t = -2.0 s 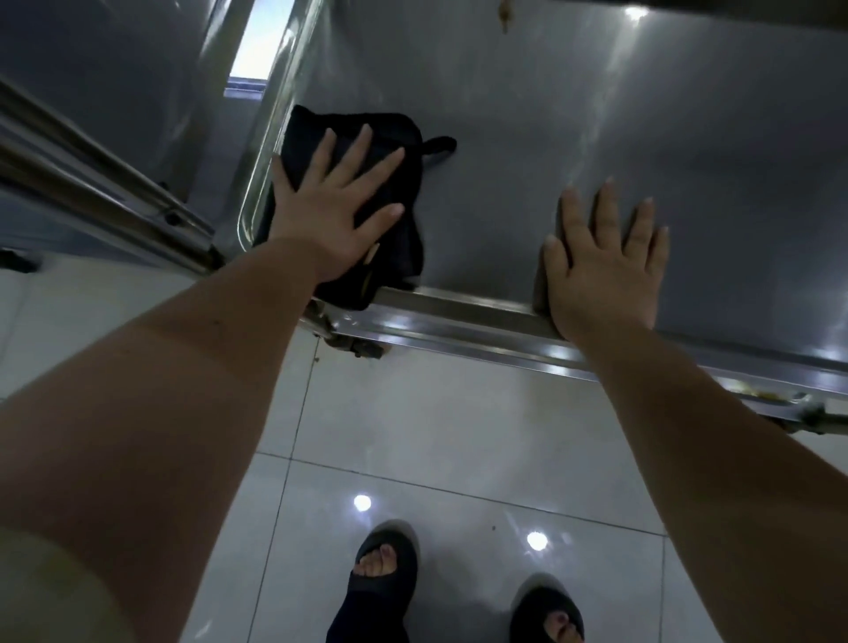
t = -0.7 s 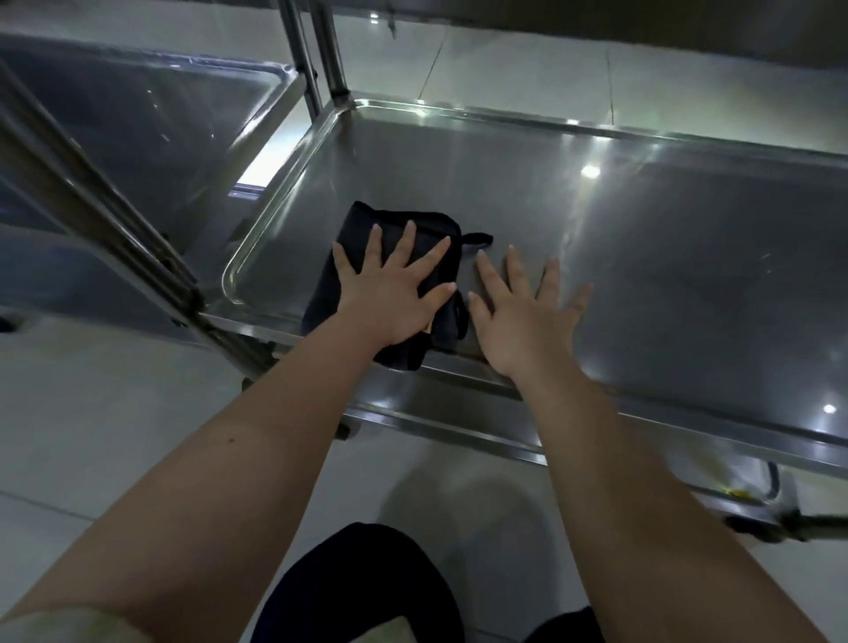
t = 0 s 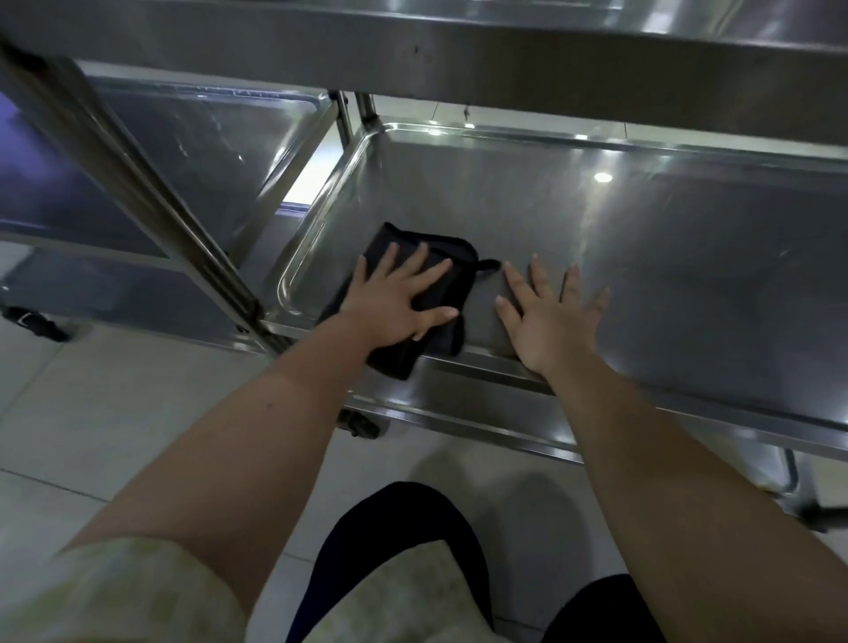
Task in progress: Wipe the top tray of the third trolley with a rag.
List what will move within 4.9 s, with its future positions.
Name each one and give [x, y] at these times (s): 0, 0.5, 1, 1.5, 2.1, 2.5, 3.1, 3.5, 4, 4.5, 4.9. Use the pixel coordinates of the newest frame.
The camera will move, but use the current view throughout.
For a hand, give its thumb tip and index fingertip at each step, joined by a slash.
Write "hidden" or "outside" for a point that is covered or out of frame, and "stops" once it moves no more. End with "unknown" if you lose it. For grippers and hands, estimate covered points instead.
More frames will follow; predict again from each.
black rag: [408, 294] [326, 283] [617, 327] [576, 304] [655, 324] [737, 337] [775, 340] outside outside outside outside
left hand: [451, 311]/[444, 258] [362, 288]/[357, 243] [693, 349]/[674, 293] [642, 314]/[627, 265] [616, 288]/[616, 250] [616, 288]/[613, 256] [626, 307]/[608, 258] [633, 309]/[614, 261] [634, 310]/[614, 262] [649, 312]/[651, 278] outside
right hand: [499, 296]/[510, 259] [590, 317]/[583, 286] [719, 308]/[715, 283] [677, 310]/[685, 284] [655, 328]/[672, 291] [702, 326]/[716, 286] [732, 338]/[750, 294] [778, 334]/[812, 303] outside outside outside

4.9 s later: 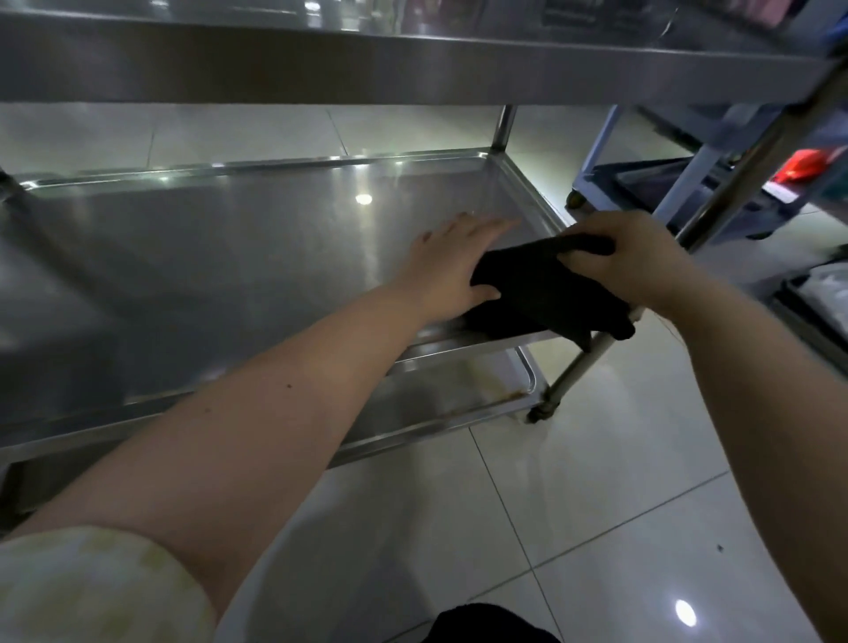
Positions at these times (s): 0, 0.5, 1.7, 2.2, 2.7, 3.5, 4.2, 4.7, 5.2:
black rag: [546, 289] [536, 439] [489, 370] [467, 373] [514, 365] [474, 375] [447, 382] [468, 373] [491, 365]
left hand: [496, 290]/[510, 224] [502, 431]/[502, 415] [403, 381]/[397, 357] [405, 381]/[399, 356] [406, 380]/[400, 356] [405, 379]/[399, 355] [367, 389]/[357, 363] stops
right hand: [563, 251]/[551, 243] [573, 426]/[555, 410] [479, 376]/[475, 350] [433, 376]/[442, 349] [487, 362]/[498, 339] [443, 375]/[451, 350] [417, 389]/[415, 358] [432, 368]/[438, 344] [460, 361]/[466, 337]

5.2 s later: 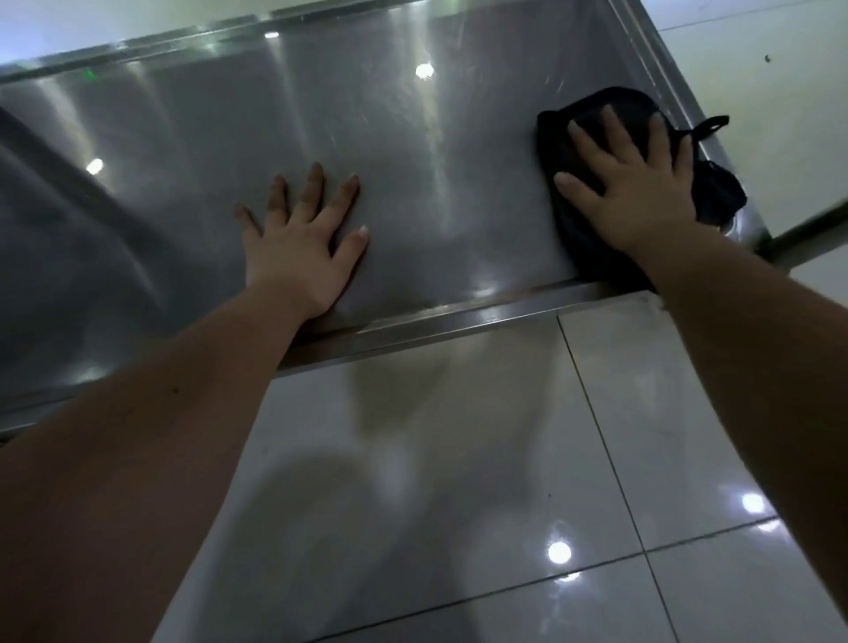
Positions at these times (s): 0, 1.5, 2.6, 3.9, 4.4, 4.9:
black rag: [629, 186] [470, 238] [314, 262] [146, 291] [116, 301] [117, 306]
left hand: [362, 229]/[350, 176] [182, 266]/[176, 218] [77, 290]/[82, 246] [41, 311]/[43, 264] [174, 295]/[148, 238] [192, 301]/[182, 247]
right hand: [560, 176]/[577, 126] [399, 212]/[426, 166] [251, 263]/[256, 207] [56, 307]/[80, 252] [226, 275]/[247, 230] [213, 296]/[229, 239]

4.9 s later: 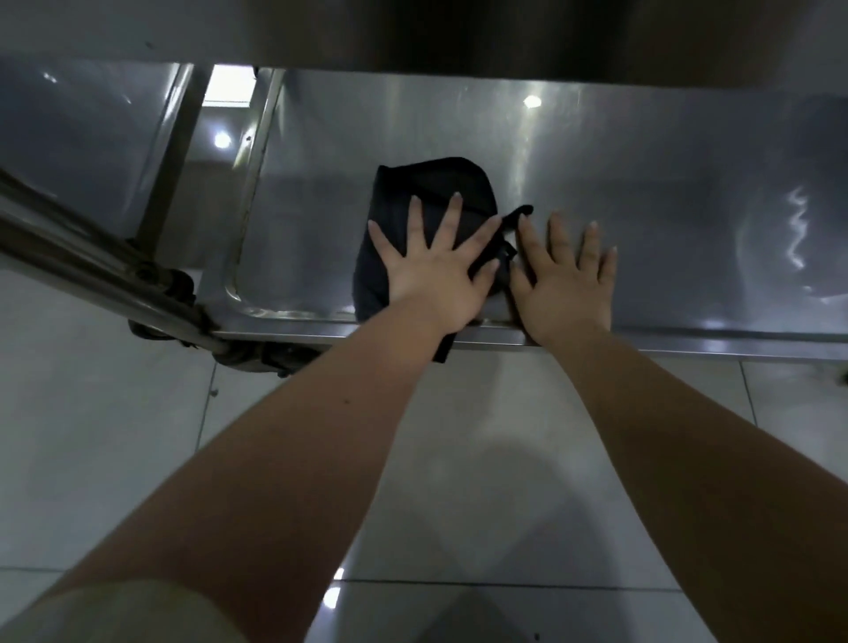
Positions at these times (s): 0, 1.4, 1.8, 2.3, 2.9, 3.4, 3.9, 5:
black rag: [427, 249] [301, 283] [323, 283] [615, 267] [649, 254] outside outside [691, 287]
left hand: [499, 262]/[498, 214] [368, 304]/[346, 244] [390, 299]/[369, 241] [694, 291]/[686, 232] [567, 264]/[562, 218] [570, 259]/[567, 217] [564, 257]/[562, 214] [720, 249]/[715, 217]
right hand: [513, 261]/[527, 216] [495, 268]/[513, 224] [641, 270]/[646, 228] [717, 260]/[716, 226] [570, 262]/[575, 215] [767, 249]/[786, 213] [808, 263]/[830, 219] [745, 332]/[781, 339]

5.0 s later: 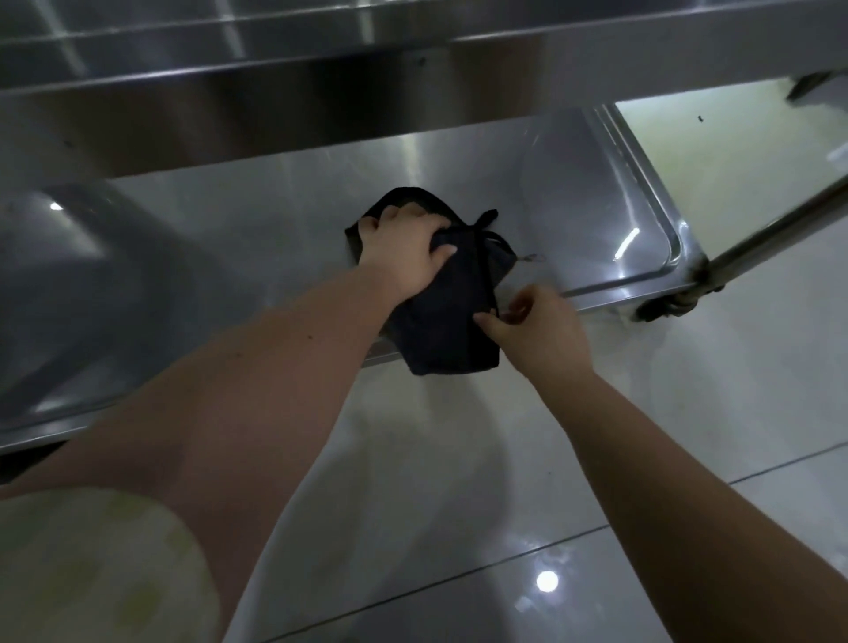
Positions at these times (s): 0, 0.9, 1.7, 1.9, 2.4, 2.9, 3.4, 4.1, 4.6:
black rag: [435, 282] [430, 259] [306, 396] outside hidden hidden hidden hidden hidden
left hand: [449, 243]/[445, 215] [397, 234]/[392, 200] [212, 336]/[234, 322] outside unknown
right hand: [477, 312]/[511, 309] [480, 260]/[482, 236] [377, 350]/[377, 336] [109, 454]/[113, 425] unknown

